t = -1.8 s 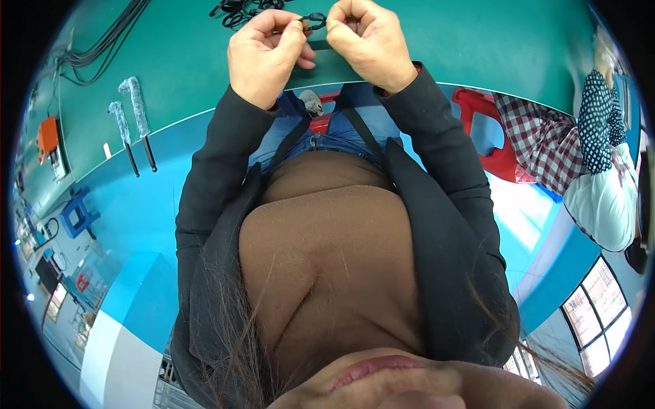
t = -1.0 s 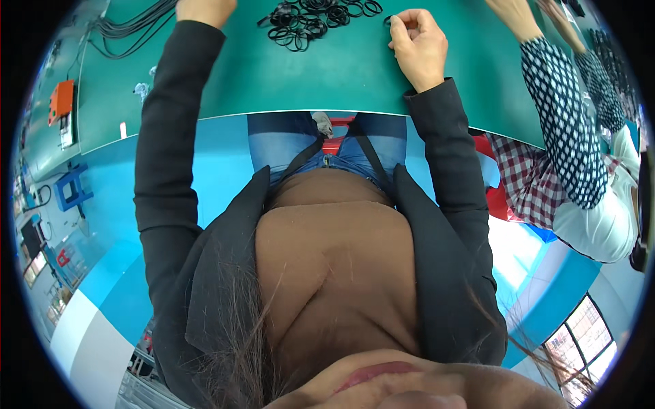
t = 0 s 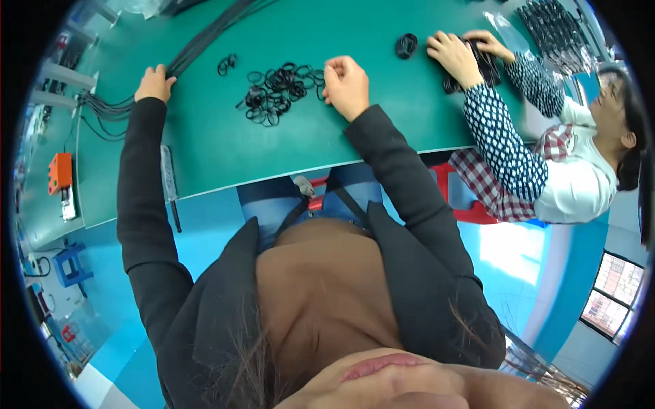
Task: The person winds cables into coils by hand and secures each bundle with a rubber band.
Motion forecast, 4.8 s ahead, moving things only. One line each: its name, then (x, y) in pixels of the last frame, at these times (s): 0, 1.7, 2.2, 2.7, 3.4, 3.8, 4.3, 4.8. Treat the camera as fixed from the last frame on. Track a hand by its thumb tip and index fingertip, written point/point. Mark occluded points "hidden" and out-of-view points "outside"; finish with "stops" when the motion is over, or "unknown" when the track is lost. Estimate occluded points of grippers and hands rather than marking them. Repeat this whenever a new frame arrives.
long black cable: hidden hidden (313, 160) (316, 194) (309, 177) (288, 189) (293, 185) (300, 187)
right hand: (327, 68)/(327, 68) (533, 180)/(577, 125) (329, 166)/(324, 148) (337, 136)/(337, 137) (338, 185)/(342, 178) (325, 217)/(330, 209) (316, 153)/(314, 151) (339, 182)/(336, 176)

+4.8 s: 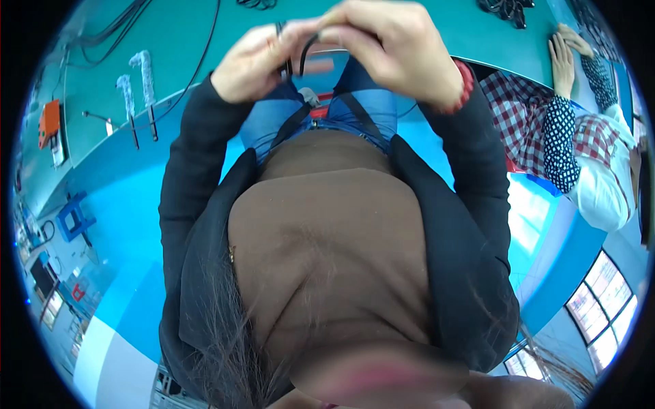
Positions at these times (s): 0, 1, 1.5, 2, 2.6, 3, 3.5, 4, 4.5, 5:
long black cable: (289, 53) (251, 29) (282, 52) (273, 24) (292, 42) (260, 4) outside (296, 6) (290, 3) (291, 0)
left hand: (288, 27)/(331, 21) outside (283, 20)/(331, 25) (288, 12)/outside (300, 30)/(334, 25) outside outside outside outside outside
right hand: (337, 47)/(334, 42) (331, 75)/(322, 63) (327, 21)/(324, 20) (344, 45)/(351, 38) (328, 6)/(315, 16) (349, 59)/(351, 49) (368, 53)/(353, 40) outside outside outside

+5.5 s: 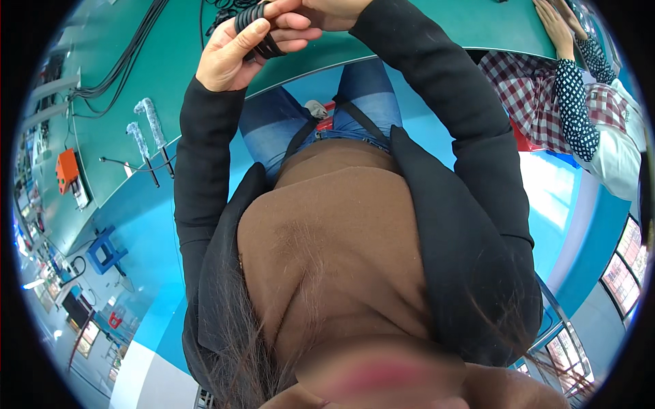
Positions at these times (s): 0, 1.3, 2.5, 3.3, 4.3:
long black cable: (258, 31) (287, 13) (276, 36) (250, 36) (246, 26)
black rubber band: hidden hidden hidden outside (294, 31)
left hand: (257, 23)/(292, 3) (262, 16)/(270, 10) (287, 46)/(301, 47) (263, 44)/(275, 48) (250, 30)/(266, 39)
right hand: outside/(298, 19) outside (285, 20)/(256, 19) outside (309, 36)/(283, 29)

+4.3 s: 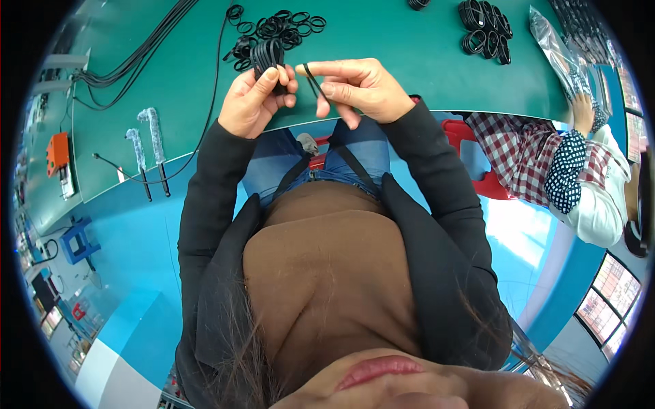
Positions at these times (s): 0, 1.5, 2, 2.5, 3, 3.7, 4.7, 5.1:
long black cable: (268, 63) (299, 90) (308, 77) (312, 72) (313, 76) (302, 68) (304, 59) (301, 60)
black rubber band: (315, 84) (301, 73) (310, 70) (312, 67) (313, 70) (302, 56) stops
left hand: (272, 69)/(285, 81) (309, 105)/(313, 92) (300, 93)/(313, 86) (303, 92)/(316, 86) (313, 92)/(323, 93) (292, 73)/(309, 67) (308, 81)/(317, 76) (310, 83)/(316, 77)
right hand: (327, 89)/(303, 75) (296, 52)/(302, 57) (298, 69)/(305, 55) (301, 76)/(302, 49) (324, 50)/(314, 40) (308, 55)/(301, 50) (309, 61)/(304, 44) (310, 59)/(308, 41)

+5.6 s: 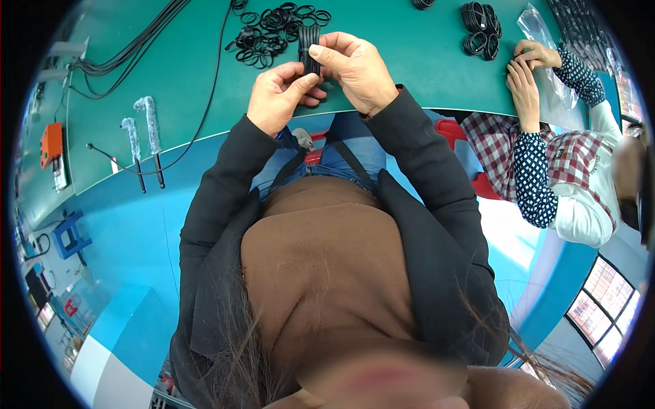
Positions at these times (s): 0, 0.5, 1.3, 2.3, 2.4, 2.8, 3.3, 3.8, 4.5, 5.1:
long black cable: (309, 50) (310, 51) (452, 30) stops
long black cable: (215, 81) (215, 81) (215, 81) hidden hidden (267, 118) (278, 101) (255, 114) (257, 100) (268, 108)
black rubber band: (306, 49) (306, 50) hidden (451, 32) stops
left hand: (315, 77)/(320, 75) (316, 77)/(322, 73) (204, 95)/(193, 88) (65, 74)/(72, 60) (61, 75)/(68, 62) (258, 110)/(250, 111) (200, 96)/(250, 100) (255, 72)/(284, 51) (260, 75)/(292, 56) (277, 100)/(304, 74)
right hand: (315, 49)/(313, 48) (315, 48)/(310, 49) (441, 30)/(458, 25) unknown

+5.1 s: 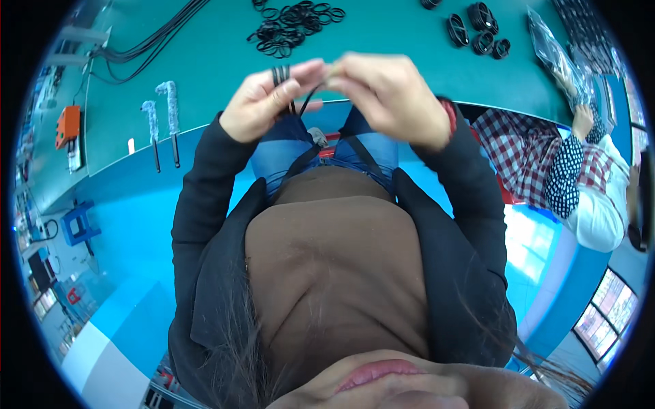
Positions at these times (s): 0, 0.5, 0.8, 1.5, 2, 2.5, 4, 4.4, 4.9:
long black cable: (285, 88) (253, 62) (296, 106) (297, 82) (314, 78) (321, 68) (290, 35) (297, 47) (332, 78)
black rubber band: hidden hidden hidden hidden hidden hidden (328, 45) (319, 72) (318, 69)
left hand: (294, 79)/(319, 61) (242, 39)/(275, 18) (297, 94)/(327, 76) (302, 77)/(323, 60) (327, 95)/(340, 90) (322, 92)/(326, 80) (294, 39)/(309, 45) (297, 53)/(312, 61) (335, 91)/(335, 102)
right hand: (343, 93)/(338, 87) (336, 150)/(330, 134) (322, 63)/(321, 60) (328, 69)/(318, 57) (300, 85)/(293, 81) (312, 58)/(298, 62) (342, 42)/(335, 47) (340, 79)/(318, 66) (339, 84)/(302, 54)

